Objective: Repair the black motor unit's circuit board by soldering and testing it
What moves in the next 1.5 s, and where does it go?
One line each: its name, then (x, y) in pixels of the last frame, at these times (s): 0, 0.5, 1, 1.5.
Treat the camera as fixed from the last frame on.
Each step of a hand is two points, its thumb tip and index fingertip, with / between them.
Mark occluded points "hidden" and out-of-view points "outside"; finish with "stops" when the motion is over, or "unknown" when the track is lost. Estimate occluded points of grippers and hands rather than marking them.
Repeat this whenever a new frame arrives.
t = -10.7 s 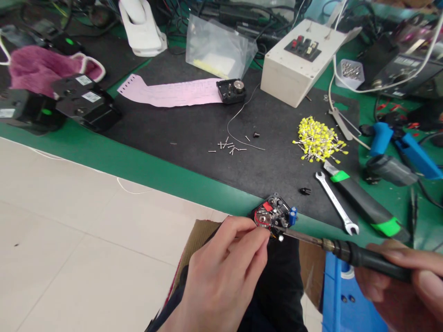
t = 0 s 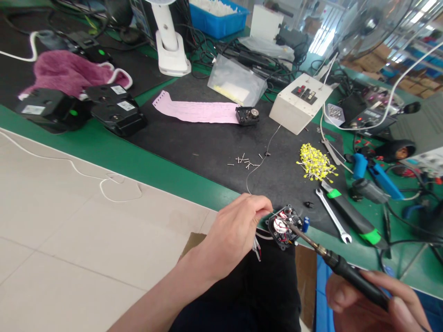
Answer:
black-handled soldering iron: hidden hidden (377, 260) (333, 239)
thin silver solder wire: (255, 169) (235, 154) stops
left hand: (260, 212)/(269, 213) (243, 219)/(257, 213) (277, 235)/(289, 229) (269, 236)/(279, 235)

